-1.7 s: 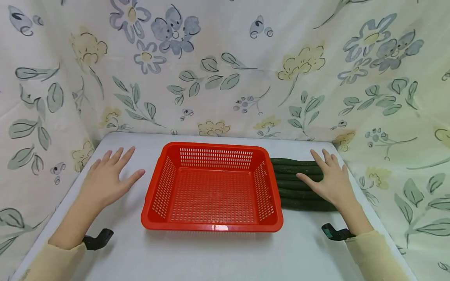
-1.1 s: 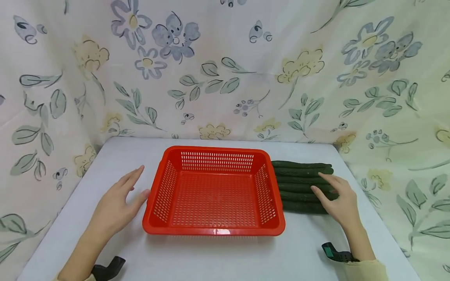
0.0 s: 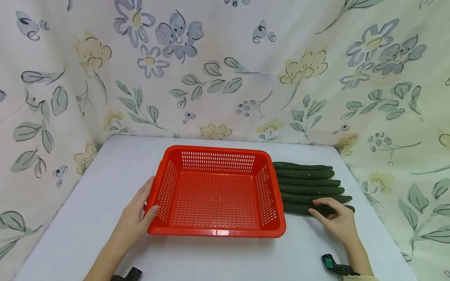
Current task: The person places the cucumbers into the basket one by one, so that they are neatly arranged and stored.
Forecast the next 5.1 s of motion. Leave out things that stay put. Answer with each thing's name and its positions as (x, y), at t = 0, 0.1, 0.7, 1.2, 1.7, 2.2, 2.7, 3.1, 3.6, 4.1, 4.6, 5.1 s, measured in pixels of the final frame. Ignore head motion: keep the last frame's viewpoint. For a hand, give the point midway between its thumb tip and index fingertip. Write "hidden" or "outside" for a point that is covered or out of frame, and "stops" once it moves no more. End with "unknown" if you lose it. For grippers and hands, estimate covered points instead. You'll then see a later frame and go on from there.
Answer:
dark green cucumber: (313, 209) (313, 209) (315, 210) (316, 211) (317, 211) (317, 211) (319, 211) (321, 208) (323, 203) (326, 198) (326, 189) (317, 176)
left hand: (156, 192) (157, 193) (162, 199) (164, 205) stops
right hand: (314, 209) (313, 209) (311, 213) (311, 213) (314, 212) (315, 213) (316, 213) (320, 210) (322, 204) (325, 198) (326, 189) (317, 176)

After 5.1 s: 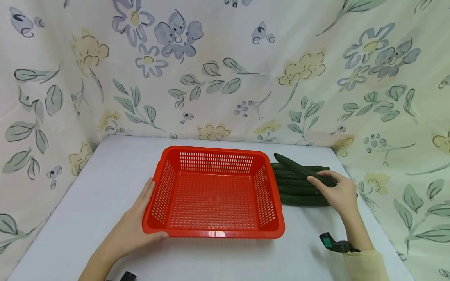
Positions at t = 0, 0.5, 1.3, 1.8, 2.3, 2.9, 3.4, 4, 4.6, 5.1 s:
dark green cucumber: (315, 176) (300, 167) (277, 150) (262, 142) (243, 139) (217, 141) (215, 155) (216, 167) (215, 173) (215, 172)
right hand: (315, 177) (300, 168) (278, 150) (262, 142) (243, 140) (217, 141) (213, 155) (212, 171) stops

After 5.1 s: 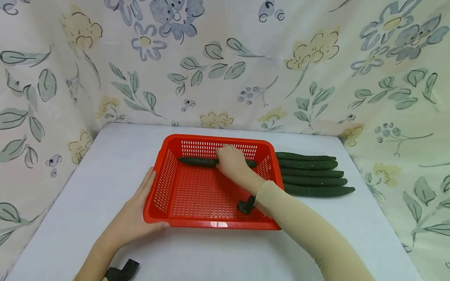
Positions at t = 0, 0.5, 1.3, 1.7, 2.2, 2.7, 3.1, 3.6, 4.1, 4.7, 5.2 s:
right hand: (217, 163) (222, 153) (261, 148) (293, 159) (312, 176) (320, 187) (313, 191) (308, 196) (308, 196) (308, 196) (314, 194)

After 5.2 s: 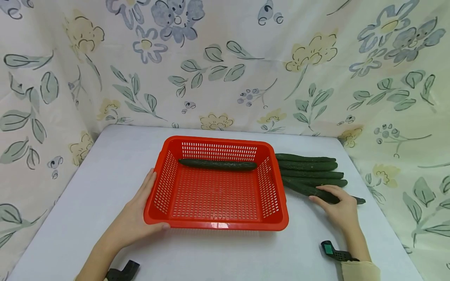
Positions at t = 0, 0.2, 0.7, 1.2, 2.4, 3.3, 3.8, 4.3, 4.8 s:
dark green cucumber: (322, 194) (325, 194) (328, 192) (330, 183) (296, 148) (247, 138) (223, 137) (217, 147) (219, 161)
right hand: (314, 195) (318, 194) (320, 190) (323, 181) (290, 147) (240, 139) (215, 138) (209, 149) (210, 160)

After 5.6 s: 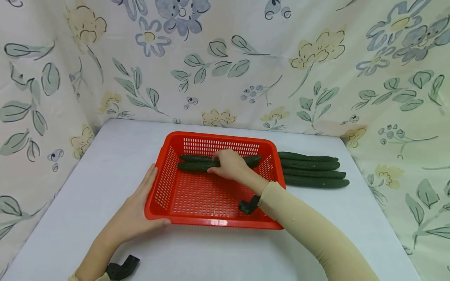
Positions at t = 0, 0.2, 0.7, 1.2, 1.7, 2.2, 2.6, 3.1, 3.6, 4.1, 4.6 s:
right hand: (209, 167) (209, 170) (210, 171) (216, 165) (233, 156) (268, 150) (298, 158) (312, 177) (309, 181) (313, 181) (316, 181)

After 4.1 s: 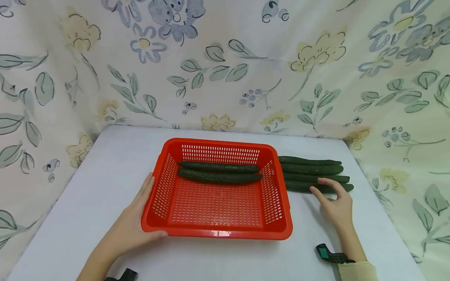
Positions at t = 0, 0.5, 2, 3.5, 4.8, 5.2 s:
dark green cucumber: (316, 187) (316, 187) (317, 191) (325, 189) (309, 162) (296, 150)
right hand: (315, 186) (318, 186) (311, 192) (323, 190) (306, 161) (293, 149)

